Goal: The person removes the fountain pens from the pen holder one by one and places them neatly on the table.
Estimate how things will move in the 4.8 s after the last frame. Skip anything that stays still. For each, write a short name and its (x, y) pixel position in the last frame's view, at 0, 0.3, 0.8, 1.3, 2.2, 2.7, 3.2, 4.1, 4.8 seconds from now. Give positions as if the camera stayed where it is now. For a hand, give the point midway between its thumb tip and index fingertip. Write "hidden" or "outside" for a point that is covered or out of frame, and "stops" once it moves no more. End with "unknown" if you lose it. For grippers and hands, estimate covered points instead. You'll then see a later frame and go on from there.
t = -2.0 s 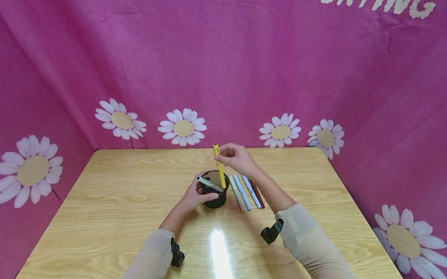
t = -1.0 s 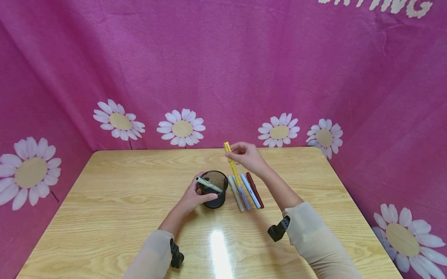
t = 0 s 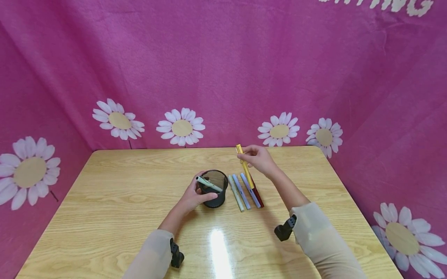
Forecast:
yellow fountain pen: (246, 167) (249, 169) (255, 174) (259, 176) (265, 180) (268, 183) (270, 185) (267, 187) (264, 187)
right hand: (242, 154) (245, 156) (250, 160) (255, 162) (261, 166) (264, 168) (266, 171) (264, 173) (261, 173)

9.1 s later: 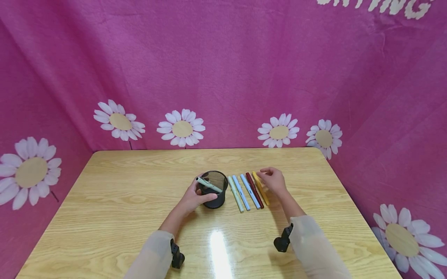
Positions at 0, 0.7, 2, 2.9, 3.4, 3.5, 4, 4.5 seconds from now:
right hand: (260, 171) (252, 166) (226, 170) (212, 176) (207, 178) (207, 178) stops

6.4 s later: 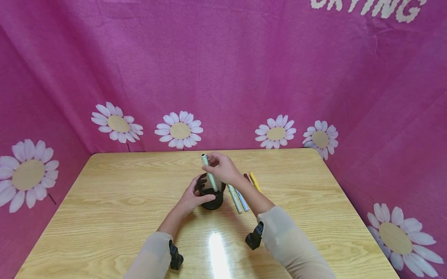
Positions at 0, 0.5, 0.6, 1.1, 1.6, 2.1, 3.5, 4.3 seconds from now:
pale green fountain pen: (210, 173) (214, 167) (215, 165) (225, 162) (234, 163) (244, 166) (270, 185) (265, 187)
right hand: (207, 163) (211, 155) (212, 154) (222, 150) (230, 149) (240, 151) (265, 171) (261, 174)

